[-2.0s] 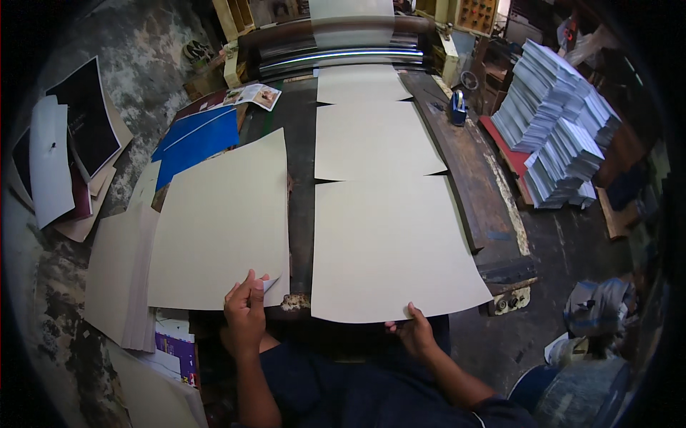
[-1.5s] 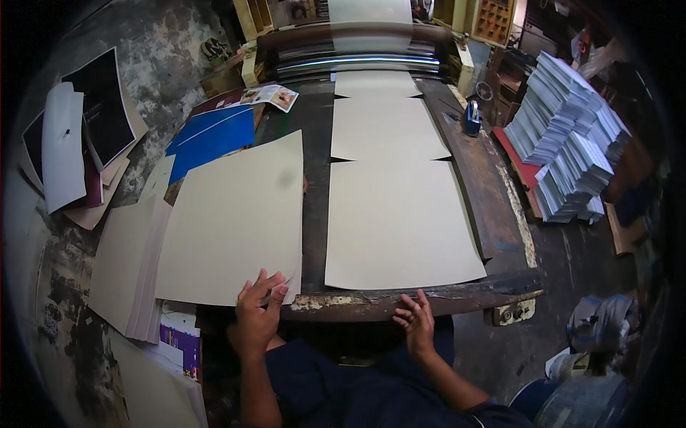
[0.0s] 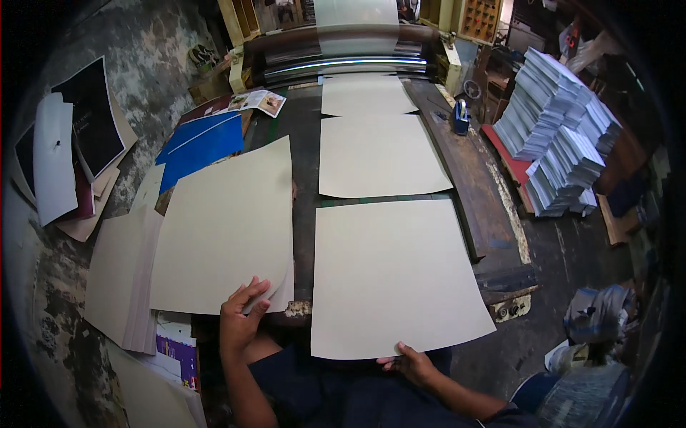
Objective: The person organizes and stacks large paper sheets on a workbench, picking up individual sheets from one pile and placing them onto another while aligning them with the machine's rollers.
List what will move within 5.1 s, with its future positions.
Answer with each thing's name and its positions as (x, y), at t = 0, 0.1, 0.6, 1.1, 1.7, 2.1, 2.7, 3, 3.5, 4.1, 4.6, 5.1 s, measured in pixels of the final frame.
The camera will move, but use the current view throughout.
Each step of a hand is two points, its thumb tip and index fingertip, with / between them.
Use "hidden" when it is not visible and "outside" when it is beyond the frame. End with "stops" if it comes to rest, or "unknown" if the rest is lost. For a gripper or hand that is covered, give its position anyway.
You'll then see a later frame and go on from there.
large cream paper sheet: (394, 278) (397, 271) (389, 237) (361, 124) stops
large cream paper sheet: (227, 233) (228, 232) (222, 234) (351, 245) (388, 289) (397, 288) (387, 244) (383, 142) stops
large cream paper sheet: hidden hidden hidden (221, 236) (221, 236) (221, 236) (221, 236) (224, 238) (224, 241) (229, 240) (362, 242) (396, 251)
left hand: (271, 299)/(265, 283) (263, 290)/(261, 278) (244, 286)/(251, 279) (333, 350)/(330, 345) (458, 411)/(503, 411) (349, 321)/(367, 282) (285, 313)/(271, 274) (249, 276)/(258, 259) (287, 284)/(278, 276) (267, 285)/(266, 274) (308, 329)/(313, 302) (279, 311)/(269, 284)
right hand: (400, 341)/(387, 345) (402, 331)/(387, 337) (407, 290)/(390, 294) (412, 295)/(403, 283) (406, 351)/(394, 352) (406, 351)/(393, 352) (414, 310)/(402, 308) (426, 313)/(390, 286) outside outside (398, 295)/(390, 300) (399, 304)/(388, 314)

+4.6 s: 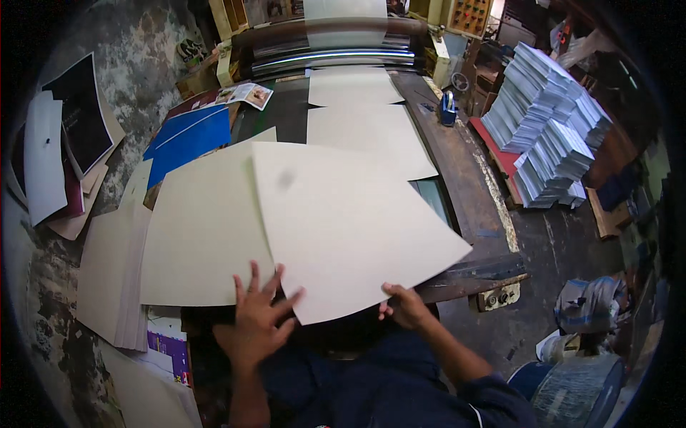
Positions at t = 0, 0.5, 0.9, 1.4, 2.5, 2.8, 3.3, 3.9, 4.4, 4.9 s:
large cream paper sheet: (348, 227) (383, 237) (380, 202) (356, 128) stops
large cream paper sheet: (206, 227) (206, 227) (206, 227) (243, 214) (381, 236) (363, 161) stops
large cream paper sheet: hidden hidden hidden hidden (214, 224) (225, 219) (357, 248) (376, 270) (367, 252) (347, 146)
left hand: (297, 319)/(301, 290) (268, 300)/(257, 274) (258, 290)/(255, 275) (255, 290)/(263, 293) (238, 275)/(247, 282) (245, 287)/(257, 290) (293, 314)/(276, 286) (280, 303)/(260, 276) (276, 300)/(260, 277) (248, 282)/(241, 275)
right hand: (387, 283)/(379, 289) (388, 293)/(377, 303) (389, 249)/(377, 255) (390, 250)/(377, 243) (401, 293)/(384, 299) (406, 286)/(402, 279) (414, 299)/(405, 301) (408, 346)/(394, 352) (416, 316)/(397, 323) (420, 300)/(410, 299)

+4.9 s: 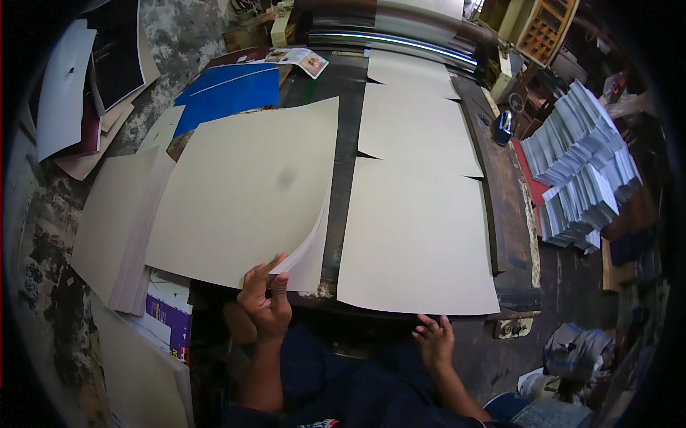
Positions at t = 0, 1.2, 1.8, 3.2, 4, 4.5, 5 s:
large cream paper sheet: (244, 195) (251, 188) (288, 179) (431, 177) (461, 142) stops
large cream paper sheet: hidden hidden hidden (269, 194) (493, 301) (491, 305) (482, 225)
left hand: (288, 271)/(278, 260) (300, 295)/(286, 271) (277, 280)/(280, 286) (237, 256)/(252, 248) (383, 340)/(378, 334) (391, 336)/(390, 327) (396, 354)/(394, 346)
right hand: (446, 316)/(434, 311) (346, 145)/(354, 132) (415, 242)/(391, 240) (420, 215)/(407, 218) (418, 308)/(405, 311) (406, 298)/(389, 303) (423, 239)/(404, 239)

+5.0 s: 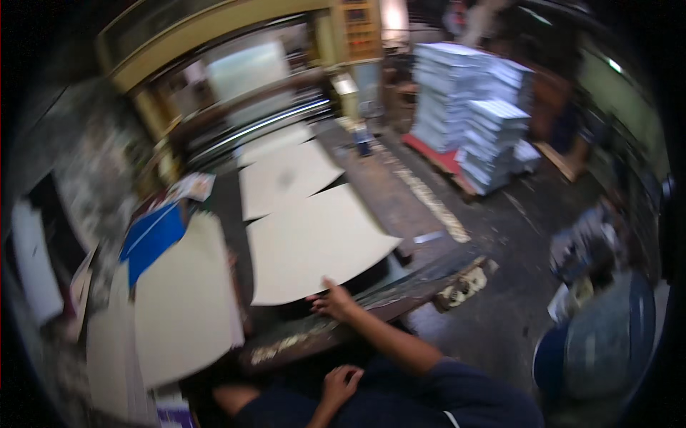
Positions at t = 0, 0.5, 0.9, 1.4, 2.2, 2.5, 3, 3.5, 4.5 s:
large cream paper sheet: (311, 244) (234, 172) stops
large cream paper sheet: (184, 302) (184, 302) (184, 302) (169, 308) (155, 314) (245, 272) (294, 234) (289, 201) (224, 164)
large cream paper sheet: hidden hidden hidden hidden (199, 314) (199, 314) (199, 314) (168, 305) (297, 275)
left hand: (361, 376)/(356, 371) (233, 359)/(214, 340) (229, 354)/(217, 341) (201, 346)/(190, 338) (168, 357)/(177, 354) (260, 368)/(251, 352) (232, 359)/(224, 347) (224, 356)/(220, 347) (232, 352)/(225, 332)
right hand: (323, 277)/(312, 286) (318, 286)/(319, 282) (325, 303)/(316, 303) (321, 302)/(313, 303) (312, 304)/(304, 304) (302, 302)/(300, 302) (299, 268)/(298, 275) (300, 228)/(297, 235) (322, 322)/(318, 330)

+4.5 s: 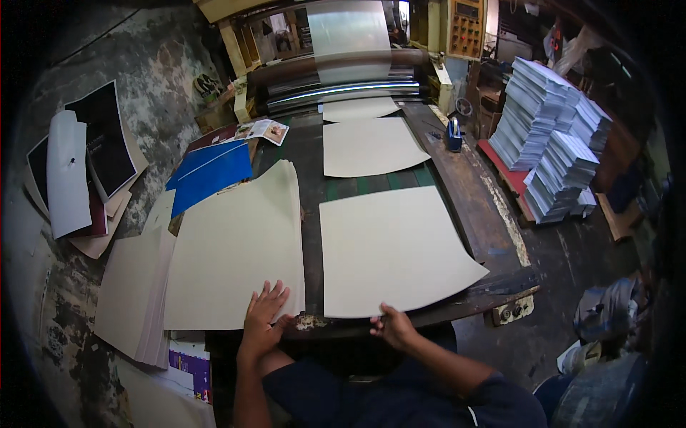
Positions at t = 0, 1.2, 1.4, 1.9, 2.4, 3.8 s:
large cream paper sheet: (391, 251) (381, 160) stops
large cream paper sheet: (236, 255) (378, 264) (399, 285) (396, 244) (408, 219) (408, 219)
large cream paper sheet: hidden (239, 250) (239, 250) (243, 250) (286, 237) (382, 271)
left hand: (295, 315)/(288, 290) (319, 338)/(306, 303) (304, 328)/(287, 294) (272, 301)/(275, 297) (292, 314)/(300, 316) (290, 304)/(289, 298)
right hand: (384, 303)/(376, 310) (392, 320)/(384, 327) (392, 342)/(385, 346) (399, 287)/(383, 297) (404, 271)/(385, 276) (421, 313)/(406, 321)

